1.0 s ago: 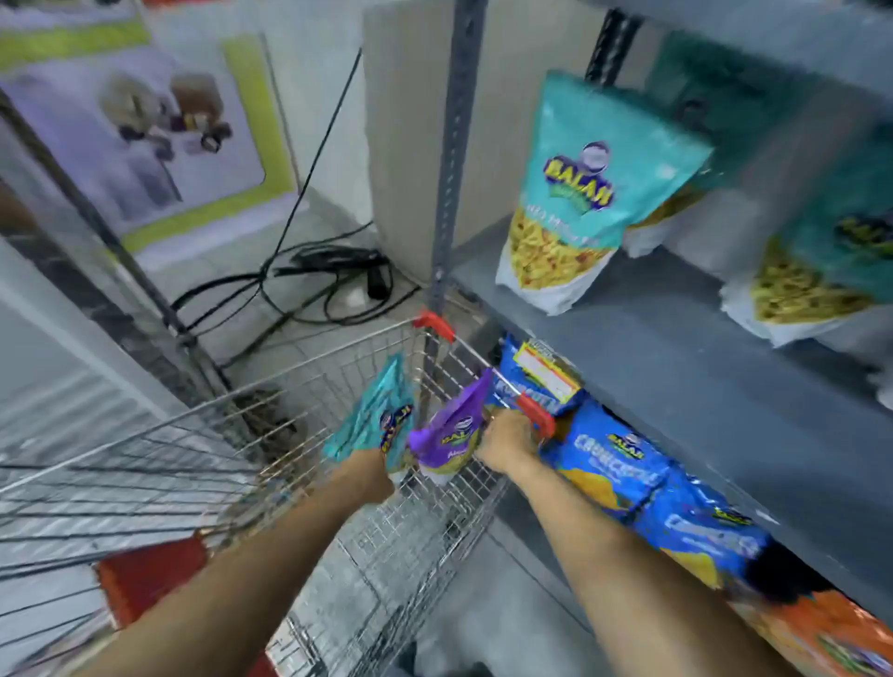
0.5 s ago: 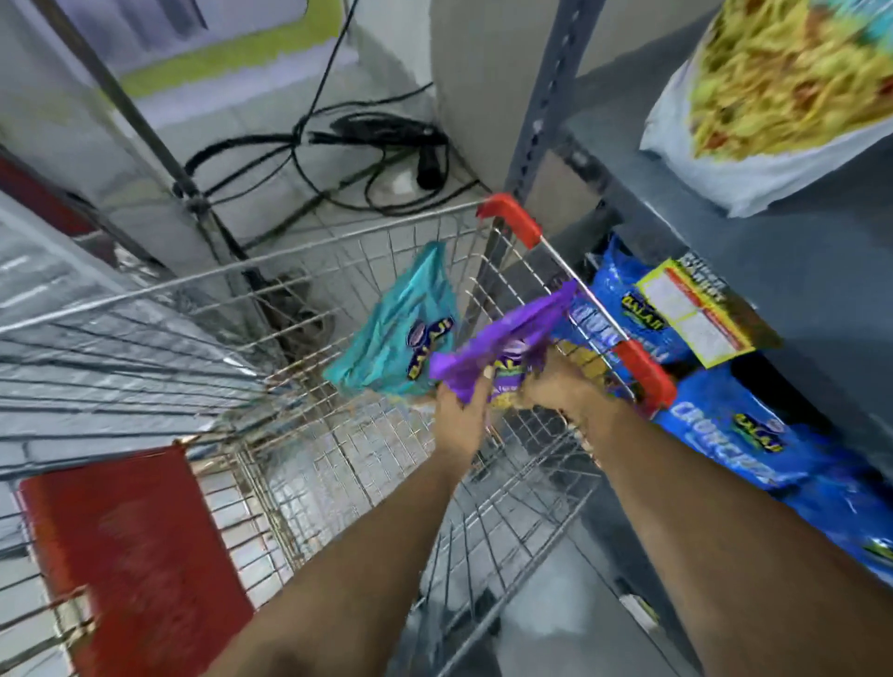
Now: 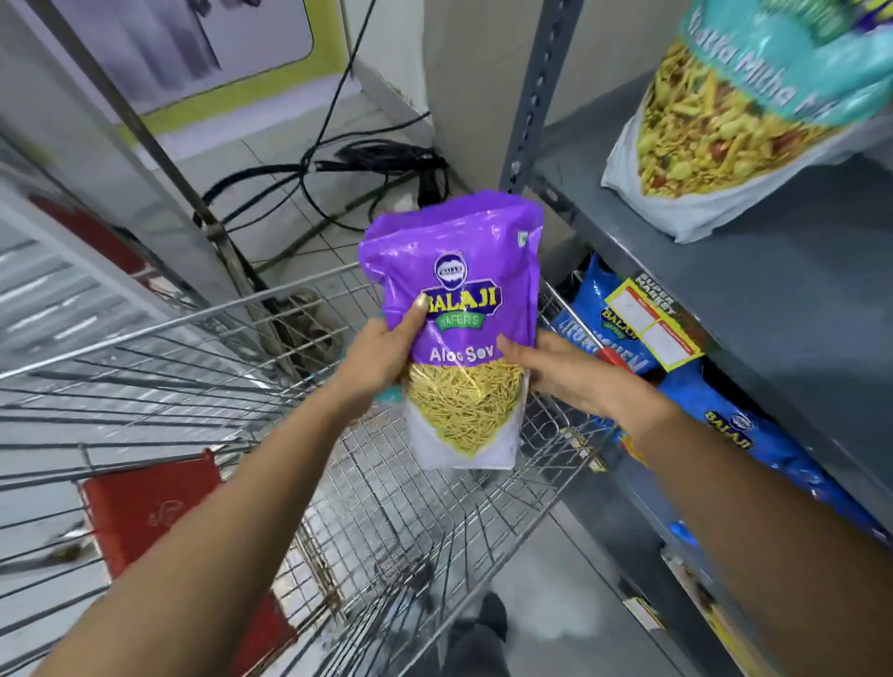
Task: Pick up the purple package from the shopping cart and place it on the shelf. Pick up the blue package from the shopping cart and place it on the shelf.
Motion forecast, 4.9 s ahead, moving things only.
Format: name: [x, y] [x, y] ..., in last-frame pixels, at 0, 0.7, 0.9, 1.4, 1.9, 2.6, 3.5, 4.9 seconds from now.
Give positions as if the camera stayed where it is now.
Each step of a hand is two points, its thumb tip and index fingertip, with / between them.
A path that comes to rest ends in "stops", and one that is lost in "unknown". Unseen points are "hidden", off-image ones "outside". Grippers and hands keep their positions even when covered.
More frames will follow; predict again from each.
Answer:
purple Aloo Sev pouch: [460, 332] outside outside outside outside stops
teal Khatta Mitha pouch: [389, 395] [389, 395] [389, 395] [389, 395] [389, 395] [403, 350] [649, 318] outside
teal Khatta Mitha pouch: [754, 98] [754, 98] [754, 98] [754, 98] [754, 98] [754, 98] [754, 98] [729, 40]
left hand: [427, 297]/[432, 338] outside outside outside [774, 393]/[785, 401] [418, 395]/[409, 373] [630, 174]/[595, 268] [712, 234]/[640, 113]
right hand: [493, 350]/[481, 343] outside outside outside outside [434, 385]/[425, 343] [780, 263]/[667, 274] outside

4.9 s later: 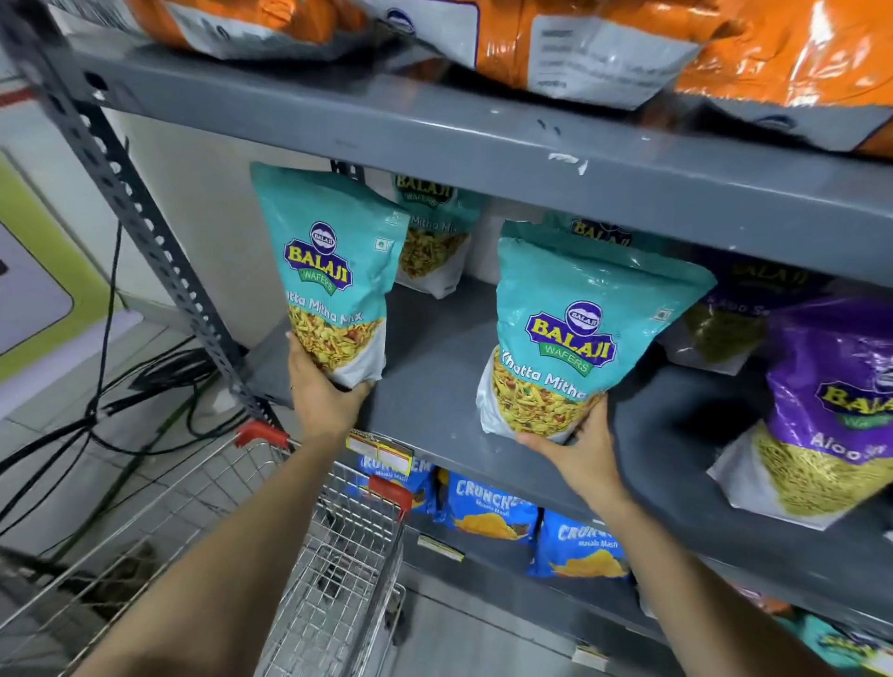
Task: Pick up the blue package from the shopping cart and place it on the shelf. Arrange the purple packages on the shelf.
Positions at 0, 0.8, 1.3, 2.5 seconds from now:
purple Aloo Sev pouch: [834, 416] [834, 416] [834, 416] [781, 415]
teal Khatta Mitha pouch: [569, 335] [548, 335] [549, 342] [549, 342]
left hand: [377, 379]/[289, 333] [378, 379]/[290, 337] [373, 410]/[342, 394] [750, 522]/[705, 450]
right hand: [515, 439]/[574, 377] [495, 438]/[559, 378] [550, 448]/[594, 403] outside

